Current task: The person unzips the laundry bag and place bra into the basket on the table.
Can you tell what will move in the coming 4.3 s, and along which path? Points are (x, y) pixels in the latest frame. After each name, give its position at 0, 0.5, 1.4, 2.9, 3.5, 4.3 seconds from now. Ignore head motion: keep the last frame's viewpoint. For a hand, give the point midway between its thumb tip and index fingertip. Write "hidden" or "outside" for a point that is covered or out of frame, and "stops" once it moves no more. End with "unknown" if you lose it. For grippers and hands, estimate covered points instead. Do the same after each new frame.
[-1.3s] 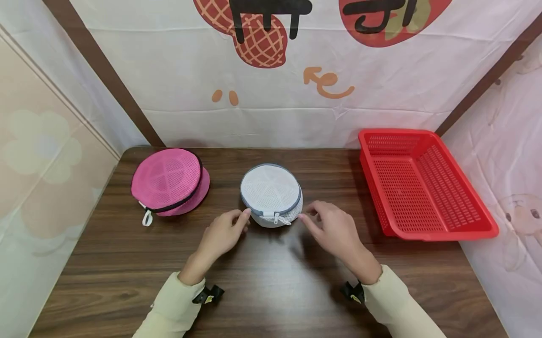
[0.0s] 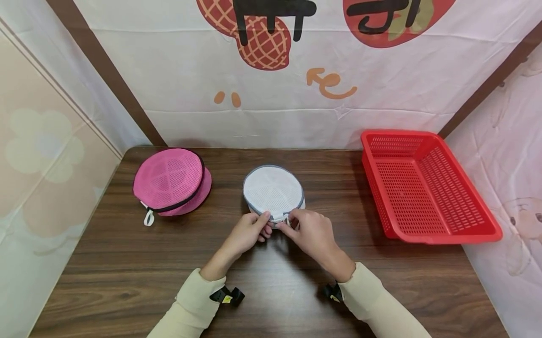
right hand: (274, 225) (282, 223) (285, 222) (288, 223) (292, 218) (298, 217)

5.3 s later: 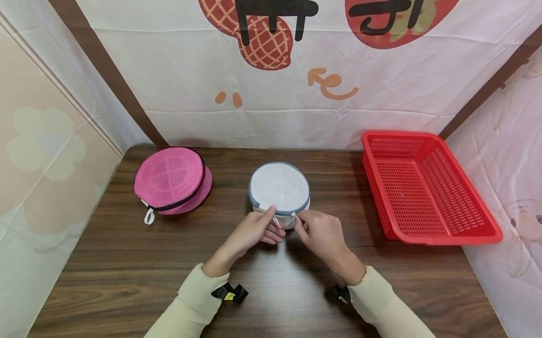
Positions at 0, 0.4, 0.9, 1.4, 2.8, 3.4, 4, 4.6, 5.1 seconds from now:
right hand: (289, 224) (287, 225) (293, 221) (303, 215) (290, 223) (288, 223) (292, 220) (302, 217) (309, 215)

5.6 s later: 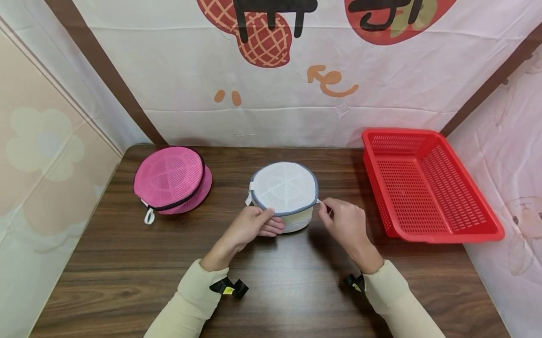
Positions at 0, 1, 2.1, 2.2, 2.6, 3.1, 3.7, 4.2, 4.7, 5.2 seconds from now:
right hand: (312, 208) (319, 195) (319, 203) (319, 204) (315, 208) (307, 218) (296, 227) (293, 227) stops

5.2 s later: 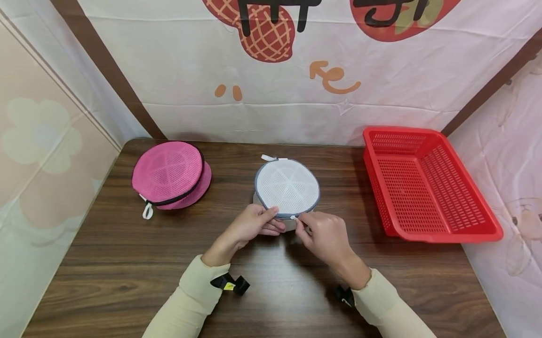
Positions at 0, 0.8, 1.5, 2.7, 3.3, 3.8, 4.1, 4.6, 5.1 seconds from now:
right hand: (290, 225) (297, 223) (312, 220) (320, 206) (322, 202) (321, 204) (322, 207) (322, 211) (319, 216)

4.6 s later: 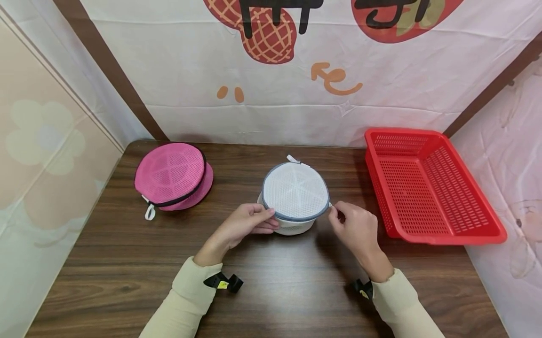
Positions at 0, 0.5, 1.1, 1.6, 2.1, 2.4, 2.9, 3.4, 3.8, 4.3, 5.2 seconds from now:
left hand: (264, 215) (262, 212) (264, 211) (270, 214) (277, 216) (279, 216) (278, 219) (276, 220) (276, 221) (275, 222) (274, 228)
right hand: (324, 212) (321, 217) (315, 223) (309, 225) (300, 226) (297, 226) (295, 227) (298, 227) (309, 225) (320, 218) (327, 208)

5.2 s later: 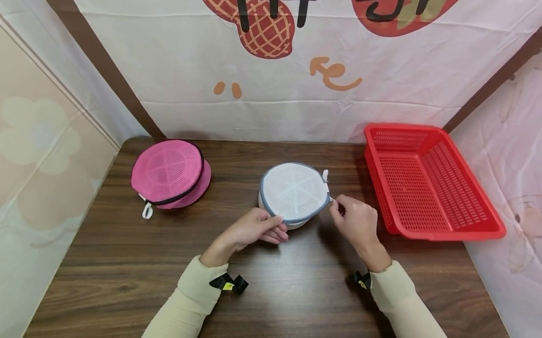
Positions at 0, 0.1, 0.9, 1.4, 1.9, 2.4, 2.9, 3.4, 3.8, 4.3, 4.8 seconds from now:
left hand: (273, 226) (274, 226) (256, 213) (248, 203) (254, 206) (259, 207) (259, 208) (260, 211) (257, 212) (250, 209) (241, 206)
right hand: (326, 205) (325, 205) (325, 199) (293, 197) (265, 205) (266, 209) (268, 209) (269, 212) (274, 203) (303, 183) (328, 172)

